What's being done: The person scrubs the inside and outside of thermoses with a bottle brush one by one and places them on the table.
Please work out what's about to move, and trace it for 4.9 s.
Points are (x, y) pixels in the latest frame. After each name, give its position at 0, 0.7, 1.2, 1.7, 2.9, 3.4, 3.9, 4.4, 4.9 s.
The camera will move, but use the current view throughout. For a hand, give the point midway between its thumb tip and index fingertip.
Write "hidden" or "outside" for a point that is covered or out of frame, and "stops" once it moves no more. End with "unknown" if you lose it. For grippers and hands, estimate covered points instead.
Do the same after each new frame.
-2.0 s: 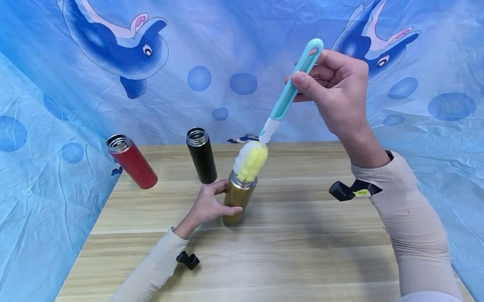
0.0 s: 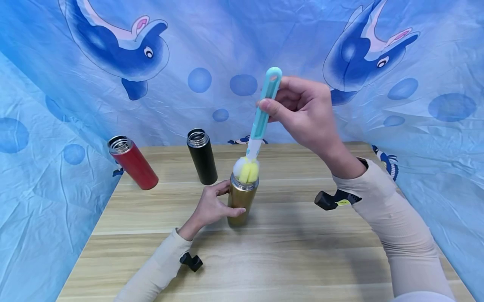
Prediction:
sponge bottle brush with teal handle: (256, 138) (255, 140) (256, 144) (256, 147) (254, 154) (251, 164) (252, 161) (251, 165) (248, 170)
right hand: (258, 99) (257, 102) (258, 108) (257, 111) (256, 127) (253, 137) (259, 133) (256, 140) (253, 147)

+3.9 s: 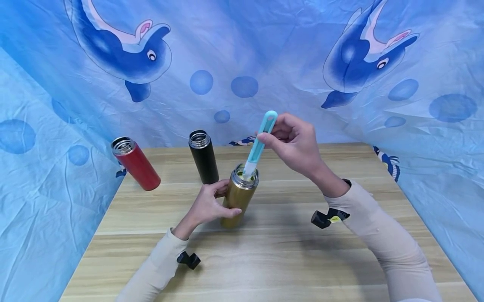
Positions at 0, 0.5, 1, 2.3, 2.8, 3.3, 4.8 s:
sponge bottle brush with teal handle: (253, 161) (251, 164) (249, 170) (253, 167) (256, 165) (259, 163) (252, 172)
right hand: (259, 134) (256, 141) (253, 148) (259, 144) (264, 141) (269, 138) (257, 150)

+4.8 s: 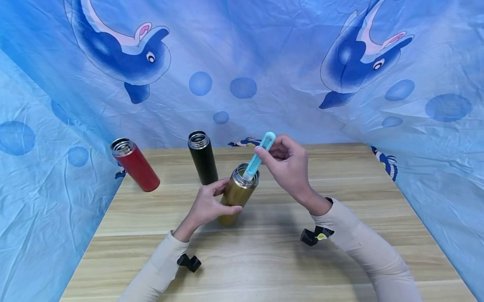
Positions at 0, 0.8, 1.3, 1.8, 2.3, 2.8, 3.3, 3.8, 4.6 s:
gold thermos: (237, 196) (235, 196) (234, 198) (234, 197) (232, 198) (232, 198) (230, 198) (229, 197) (226, 195)
sponge bottle brush with teal handle: (250, 172) (251, 166) (255, 162) (256, 161) (260, 159) (264, 156) (266, 152) (268, 148) (276, 144)
left hand: (234, 195) (232, 197) (232, 198) (231, 198) (228, 202) (228, 201) (227, 200) (224, 199) (222, 195)
right hand: (256, 149) (259, 142) (264, 135) (265, 132) (270, 131) (279, 124) (282, 120) (287, 118) (303, 113)

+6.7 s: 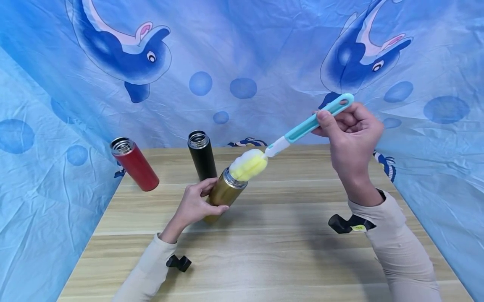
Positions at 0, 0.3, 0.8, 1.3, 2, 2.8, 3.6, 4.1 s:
sponge bottle brush with teal handle: (287, 139) (290, 139) (295, 134) (307, 135) (292, 147) (283, 141) (277, 137) (281, 129)
right hand: (320, 109) (323, 109) (333, 107) (350, 105) (327, 118) (318, 114) (310, 110) (312, 103)

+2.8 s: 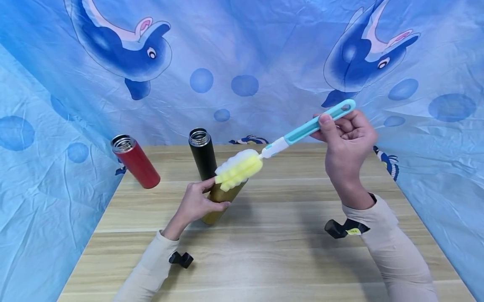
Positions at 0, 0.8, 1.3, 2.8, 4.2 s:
gold thermos: (223, 195) (228, 195) (231, 193) (225, 193) (230, 202)
sponge bottle brush with teal handle: (286, 141) (279, 137) (284, 129) (300, 133) (307, 132)
right hand: (322, 114) (313, 109) (315, 102) (332, 107) (344, 107)

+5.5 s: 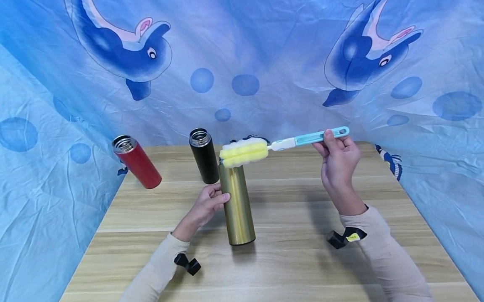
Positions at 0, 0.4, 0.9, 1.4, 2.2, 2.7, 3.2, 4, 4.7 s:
sponge bottle brush with teal handle: (291, 143) (288, 150) (287, 159) (289, 170) (295, 189) (296, 201) (296, 200) (295, 197) (298, 194)
right hand: (326, 129) (321, 137) (319, 147) (320, 157) (326, 174) (327, 182) (326, 183) (325, 180) (328, 177)

